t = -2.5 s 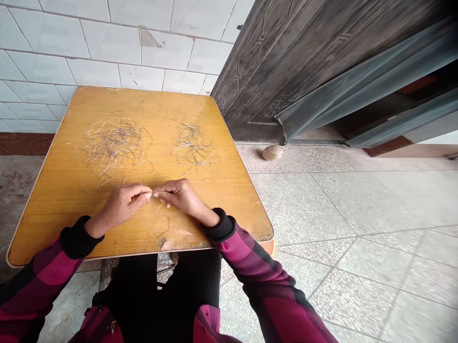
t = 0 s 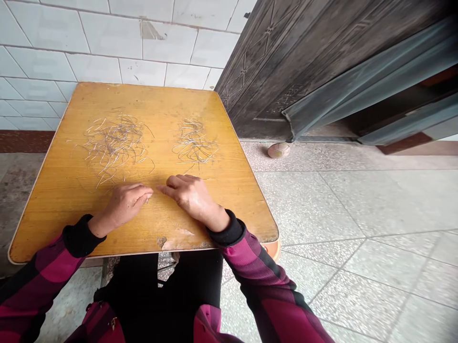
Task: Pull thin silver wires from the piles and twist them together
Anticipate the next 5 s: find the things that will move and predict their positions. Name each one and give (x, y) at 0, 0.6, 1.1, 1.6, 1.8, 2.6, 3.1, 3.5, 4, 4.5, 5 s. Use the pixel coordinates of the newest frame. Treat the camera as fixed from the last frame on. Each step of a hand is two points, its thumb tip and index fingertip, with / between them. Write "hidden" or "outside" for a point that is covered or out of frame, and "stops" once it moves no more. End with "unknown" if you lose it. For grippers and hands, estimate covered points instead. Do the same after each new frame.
thin silver wire: (157, 191) (160, 192) (166, 185) (160, 190) (160, 190) (162, 196) (160, 190) (165, 196) (160, 204) (164, 204) (160, 205)
left hand: (148, 192)/(153, 195) (148, 194)/(150, 198) (140, 187)/(142, 187) (150, 192)/(151, 198) (150, 192)/(153, 198) (153, 197)/(154, 202) (151, 191)/(153, 196) (153, 191)/(154, 198) (153, 192)/(156, 198) (158, 198)/(159, 206) (155, 196)/(157, 203)
right hand: (165, 190)/(161, 190) (171, 186)/(166, 190) (181, 180)/(175, 185) (167, 189)/(166, 192) (167, 190)/(167, 195) (167, 194)/(166, 200) (168, 191)/(169, 195) (178, 204)/(179, 210) (168, 224)/(164, 222) (167, 208)/(171, 214) (162, 212)/(163, 215)

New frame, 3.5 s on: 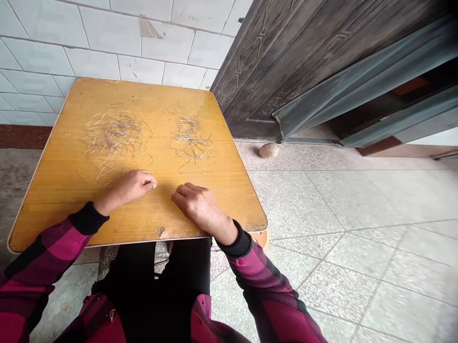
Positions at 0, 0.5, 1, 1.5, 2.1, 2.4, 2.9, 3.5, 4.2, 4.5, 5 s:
thin silver wire: (163, 189) (158, 196) (163, 197) (158, 197) (156, 198) (155, 199) (154, 196) (156, 189) (156, 200) (161, 204) (159, 206)
left hand: (152, 184)/(153, 191) (152, 185)/(154, 191) (157, 190)/(158, 198) (154, 189)/(156, 196) (153, 185)/(155, 191) (153, 186)/(155, 192) (157, 183)/(157, 186) (156, 178)/(152, 179) (158, 186)/(160, 187) (152, 191)/(151, 195) (152, 187)/(152, 181)
right hand: (176, 196)/(177, 202) (167, 215)/(162, 214) (165, 200)/(169, 206) (161, 204)/(162, 207) (158, 217)/(156, 219) (154, 218)/(152, 218) (156, 217)/(153, 209) (163, 203)/(158, 200) (157, 218)/(152, 215) (162, 210)/(161, 211) (165, 212)/(162, 212)

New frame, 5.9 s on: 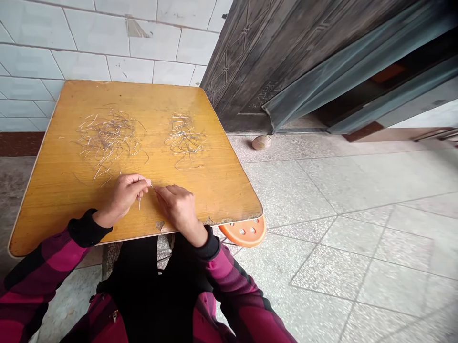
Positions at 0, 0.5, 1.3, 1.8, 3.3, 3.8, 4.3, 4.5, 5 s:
thin silver wire: (152, 188) (153, 189) (153, 192) (154, 197) (163, 188) (166, 177) (165, 178) (165, 180) (164, 194)
left hand: (151, 182)/(147, 191) (149, 179)/(145, 188) (153, 178)/(151, 186) (160, 182)/(155, 188) (161, 174)/(158, 179) (161, 167)/(158, 173) (159, 165)/(157, 171) (160, 165)/(158, 171) (165, 187)/(164, 192)
right hand: (157, 192)/(155, 191) (163, 200)/(158, 197) (165, 208)/(158, 202) (163, 209)/(154, 208) (171, 197)/(170, 202) (171, 187)/(171, 188) (175, 188)/(169, 183) (175, 191)/(168, 186) (166, 206)/(156, 207)

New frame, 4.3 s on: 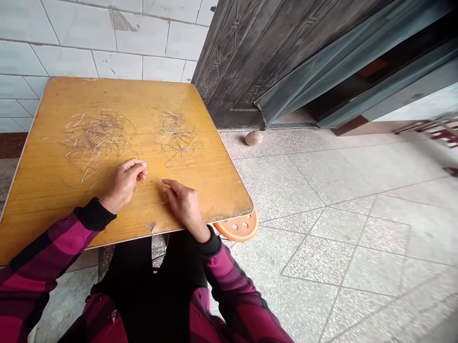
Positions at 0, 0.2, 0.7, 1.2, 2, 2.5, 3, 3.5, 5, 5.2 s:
thin silver wire: (155, 178) (155, 180) (154, 194) (152, 195) (143, 202) (144, 199) (146, 200) (143, 199) (148, 197) (150, 196)
left hand: (148, 166)/(146, 172) (149, 165)/(148, 171) (155, 187)/(155, 192) (153, 192)/(153, 199) (146, 196)/(140, 204) (144, 195)/(141, 203) (138, 197)/(141, 198) (150, 226)/(145, 202) (156, 233)/(149, 207) (156, 232)/(150, 206)
right hand: (165, 187)/(160, 183) (165, 191)/(159, 186) (157, 206)/(147, 207) (146, 209)/(141, 212) (147, 203)/(144, 206) (146, 201)/(143, 205) (152, 199)/(149, 201) (148, 205)/(147, 207) (151, 198)/(147, 198) (156, 192)/(154, 196)

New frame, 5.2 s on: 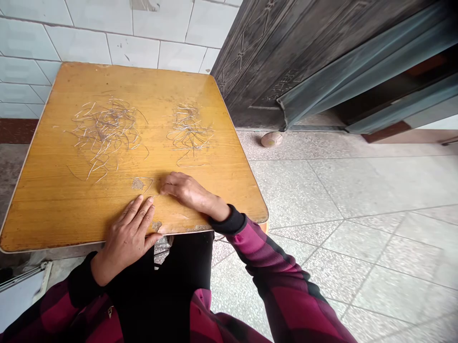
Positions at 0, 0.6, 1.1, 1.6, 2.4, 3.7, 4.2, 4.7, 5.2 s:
thin silver wire: (157, 194) (163, 196) (154, 197) (163, 197) (157, 198) (164, 200) (172, 197) (198, 160) (191, 163)
left hand: (162, 233)/(157, 205) (157, 231)/(156, 206) (163, 232)/(156, 202) (161, 232)/(155, 204) (148, 197)/(146, 178) (96, 220)/(89, 238) (102, 221)/(91, 241) (105, 221)/(94, 241) (89, 187)/(90, 188)
right hand: (164, 191)/(162, 195) (176, 197)/(170, 191) (159, 202)/(154, 198) (177, 196)/(172, 195) (164, 227)/(162, 200) (181, 205)/(176, 201) (182, 202)/(178, 204) (213, 158)/(209, 159) (199, 190)/(193, 186)

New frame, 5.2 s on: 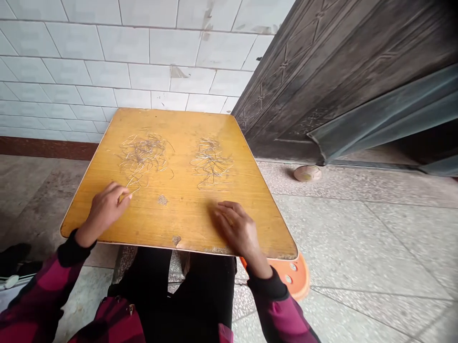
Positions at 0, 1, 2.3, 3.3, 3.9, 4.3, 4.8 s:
thin silver wire: (132, 191) (165, 169) (171, 183) (180, 198) (190, 210) (207, 216) (179, 201)
left hand: (129, 195)/(128, 196) (163, 171)/(163, 176) (168, 192)/(168, 187) (175, 197)/(170, 205) (172, 192)/(167, 200) (169, 190)/(164, 198) (181, 202)/(172, 210)
right hand: (218, 212)/(213, 208) (220, 213)/(215, 211) (172, 173)/(170, 176) (205, 193)/(201, 189) (186, 208)/(183, 208) (198, 198)/(186, 200) (186, 205)/(180, 205)

